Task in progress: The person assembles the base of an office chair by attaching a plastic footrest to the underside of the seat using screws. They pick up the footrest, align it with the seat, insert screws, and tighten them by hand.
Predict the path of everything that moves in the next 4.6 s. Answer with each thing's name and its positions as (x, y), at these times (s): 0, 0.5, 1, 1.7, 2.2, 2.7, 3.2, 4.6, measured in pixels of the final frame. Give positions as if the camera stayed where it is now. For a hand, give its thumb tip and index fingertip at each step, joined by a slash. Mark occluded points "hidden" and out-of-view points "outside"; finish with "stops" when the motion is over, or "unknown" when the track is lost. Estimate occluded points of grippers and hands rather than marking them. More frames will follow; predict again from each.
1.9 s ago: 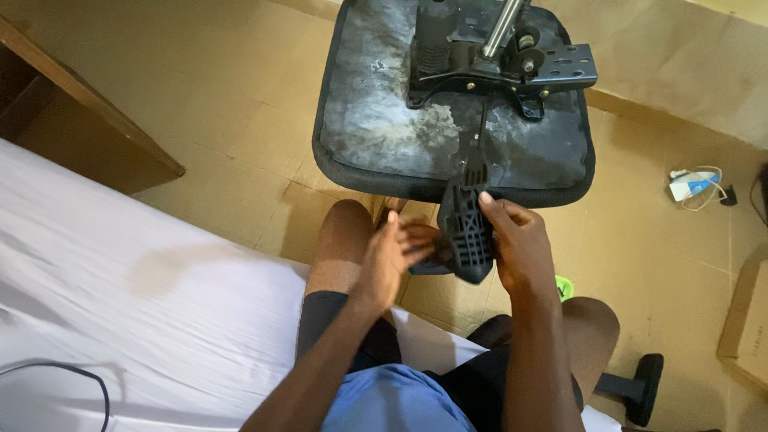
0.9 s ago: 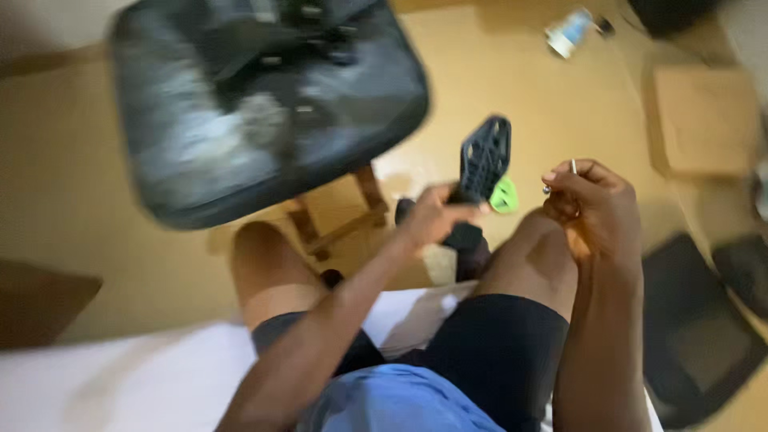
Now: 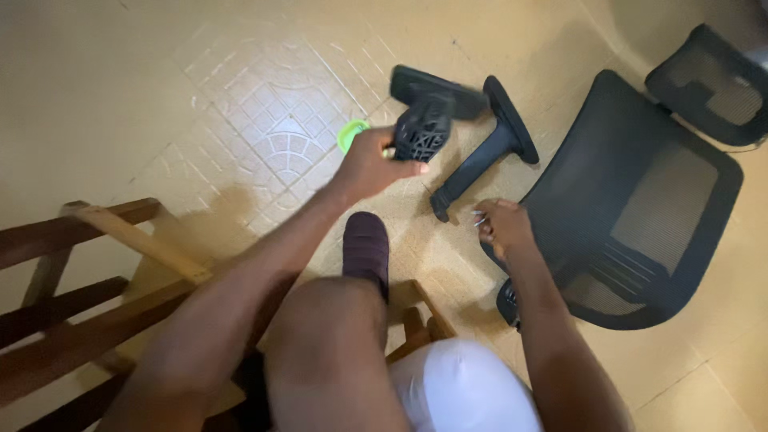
black plastic chair armrest: (426, 118) (440, 93) (436, 106) (410, 104) stops
black plastic chair armrest: (484, 157) (484, 157) (490, 144) (464, 168) (333, 187) (191, 278) outside outside
bunch of silver screws: (480, 221) (458, 216) (467, 208) (487, 188) (319, 254) outside hidden hidden
left hand: (422, 173)/(413, 153) (424, 184)/(431, 164) (398, 191)/(412, 177) (435, 170)/(445, 124) (240, 251)/(272, 197) outside unknown
right hand: (481, 205)/(478, 208) (451, 205)/(453, 210) (432, 190)/(448, 181) (480, 172)/(481, 173) (307, 197)/(330, 228) unknown

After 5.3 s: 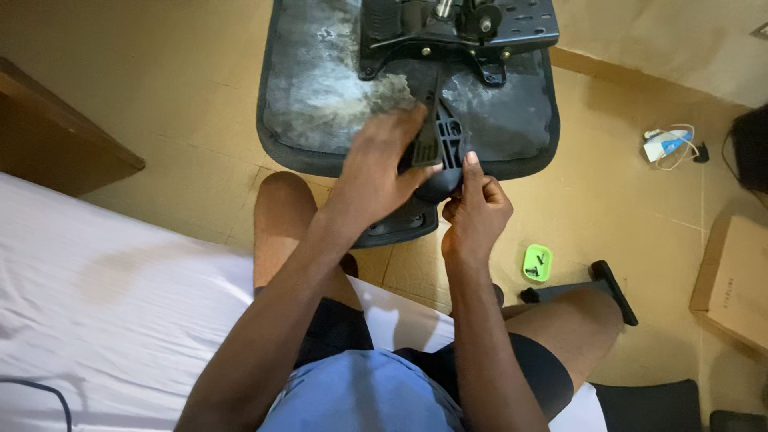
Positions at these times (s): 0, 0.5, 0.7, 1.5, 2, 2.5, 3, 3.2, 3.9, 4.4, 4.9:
black plastic chair armrest: (438, 174) (431, 168) (431, 165) (445, 163) (452, 161) (462, 166) (453, 172) (450, 170) (438, 170) stops
bunch of silver screws: hidden hidden (442, 191) (448, 187) (454, 187) (461, 186) (468, 185) (473, 180) (469, 123) (466, 86) (455, 76)
silver Allen key: hidden (460, 190) hidden hidden hidden hidden hidden hidden (496, 116) (488, 119) hidden
left hand: (433, 170)/(416, 102) (442, 197)/(417, 109) (440, 193)/(417, 113) (447, 199)/(433, 104) (457, 200)/(458, 113) (460, 204)/(461, 111) (444, 208)/(436, 128) (438, 209)/(430, 134) (430, 209)/(413, 136) (434, 206)/(409, 132) (431, 205)/(407, 132)
right hand: (477, 158)/(470, 195) (473, 172)/(466, 193) (467, 179)/(460, 186) (485, 169)/(482, 187) (483, 162)/(491, 175) (495, 160)/(502, 171) (480, 175)/(480, 192) (488, 174)/(488, 191) (509, 104)/(495, 108) (484, 124)/(471, 107) (488, 123)/(482, 110)

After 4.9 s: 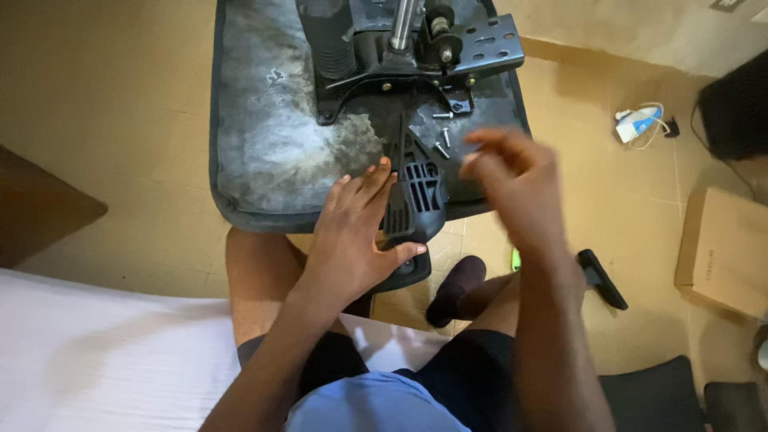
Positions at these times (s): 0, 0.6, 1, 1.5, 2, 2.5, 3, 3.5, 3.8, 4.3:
black plastic chair armrest: (422, 210) (417, 206) (414, 197) (430, 194) (419, 188) (429, 223) (434, 234) (411, 246) (416, 251) (423, 245)
black chair seat with metal mechanism: (372, 98) (372, 98) (372, 98) (372, 98) (364, 83) (379, 125) (336, 131) (368, 133) (378, 129) (378, 129)
left hand: (422, 253)/(387, 174) (430, 251)/(382, 165) (428, 234)/(378, 161) (443, 228)/(395, 162) (437, 230)/(384, 157) (443, 273)/(397, 200) (446, 279)/(400, 210) (420, 286)/(376, 204) (429, 300)/(382, 203) (432, 289)/(400, 209)
right hand: (475, 159)/(467, 143) (535, 172)/(534, 189) (440, 194)/(442, 183) (412, 189)/(414, 177) (419, 209)/(419, 204) (424, 251)/(423, 250) (578, 209)/(572, 201) (525, 201)/(530, 222) (608, 165)/(622, 160) (542, 150)/(550, 135)

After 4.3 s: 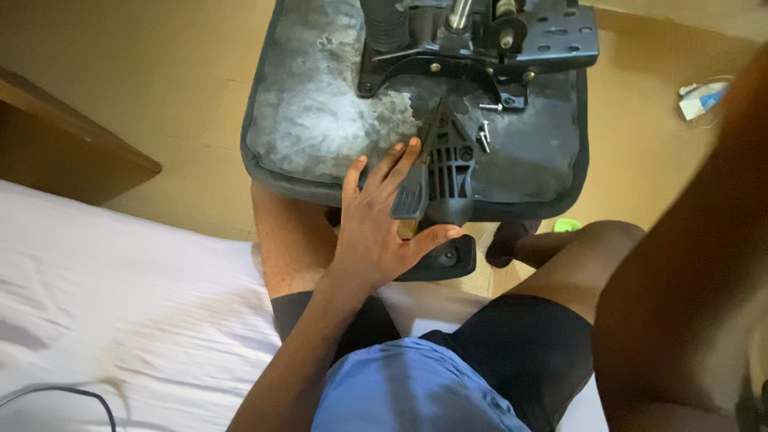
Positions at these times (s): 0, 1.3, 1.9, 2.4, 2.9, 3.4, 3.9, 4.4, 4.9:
black plastic chair armrest: (449, 196) (443, 206) (445, 187) (443, 185) (443, 207) (440, 211) (447, 197) (458, 216) (461, 222)
silver Allen key: hidden hidden hidden hidden (464, 260) (509, 238) (519, 229) hidden hidden
left hand: (456, 236)/(427, 162) (453, 257)/(417, 177) (455, 245)/(411, 157) (424, 208)/(405, 163) (432, 258)/(427, 250) (430, 252)/(417, 262) (435, 236)/(429, 242) (390, 230)/(351, 219) (392, 219)/(386, 221)
right hand: (571, 89)/(578, 76) (511, 129)/(503, 99) (460, 219)/(475, 167) (469, 209)/(471, 180) (453, 228)/(470, 185) (528, 202)/(542, 203) (556, 193)/(528, 184) (471, 209)/(477, 199) (471, 209)/(476, 201)

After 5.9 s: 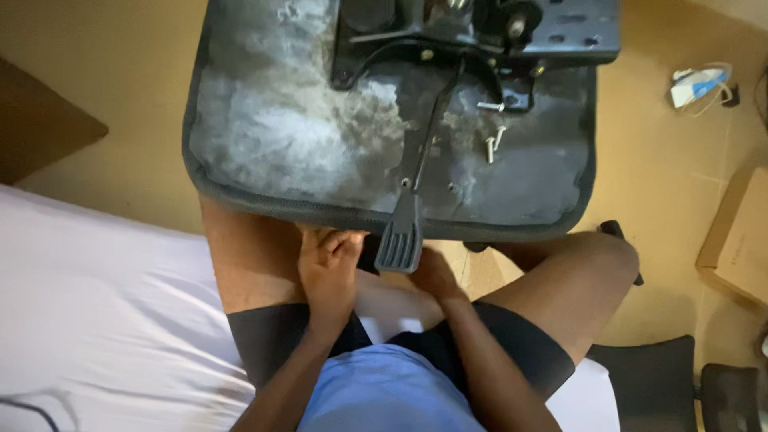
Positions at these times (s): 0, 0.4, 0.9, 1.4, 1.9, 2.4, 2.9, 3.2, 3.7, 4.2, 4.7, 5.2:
black plastic chair armrest: (374, 252) (382, 251) (388, 245) (421, 263) (405, 262) (380, 256) (374, 239) (352, 236) (341, 215) (347, 216) (356, 233) (369, 233)
black chair seat with metal mechanism: (398, 78) (398, 78) (398, 78) (398, 78) (398, 78) (398, 78) (435, 9) (426, 5) (425, 24) outside (443, 29) (432, 15)
left hand: (357, 237)/(341, 218) (370, 235)/(379, 235) (386, 236)/(382, 233) (412, 246)/(417, 243) (382, 241)/(402, 241) (354, 222)/(358, 199) (351, 192)/(351, 174) (334, 181)/(342, 170) (324, 153)/(330, 141) (340, 166)/(344, 156) (348, 193)/(345, 189) (363, 194)/(367, 190)
right hand: (400, 262)/(404, 262) (381, 222)/(384, 225) (393, 235)/(393, 238) (434, 249)/(431, 251) (477, 259)/(464, 249) (522, 152)/(518, 140) (517, 147)/(523, 129) (525, 152)/(539, 132) (595, 163)/(606, 142) (560, 171)/(593, 113) (600, 163)/(611, 102) (591, 140)/(601, 96)

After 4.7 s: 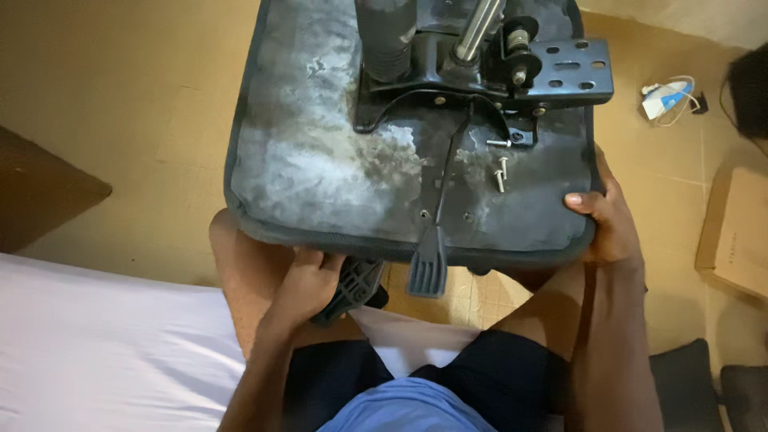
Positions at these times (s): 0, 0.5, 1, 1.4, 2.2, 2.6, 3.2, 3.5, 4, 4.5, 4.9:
black plastic chair armrest: (354, 288) (367, 293) (400, 322) (424, 265) (412, 244) (416, 238) (422, 234) (425, 233) (420, 226) (428, 234) (427, 232)
black chair seat with metal mechanism: (413, 114) (401, 109) (395, 121) stops
left hand: (341, 251)/(337, 246) (356, 256)/(359, 248) (406, 288)/(408, 296) (425, 230)/(417, 244) (405, 296)/(384, 187) (417, 281)/(406, 188) (414, 286)/(406, 185) (415, 287)/(408, 188) (419, 281)/(405, 184) (432, 283)/(411, 185) (435, 269)/(408, 186)
right hand: (576, 202)/(574, 140) (563, 183)/(565, 138) (495, 298)/(488, 287) (412, 342)/(432, 315) (395, 303)/(417, 301) (393, 302)/(450, 229) (405, 294)/(454, 225) (403, 292)/(456, 223) (401, 288)/(458, 222) (439, 290)/(466, 232) (515, 215)/(513, 218)

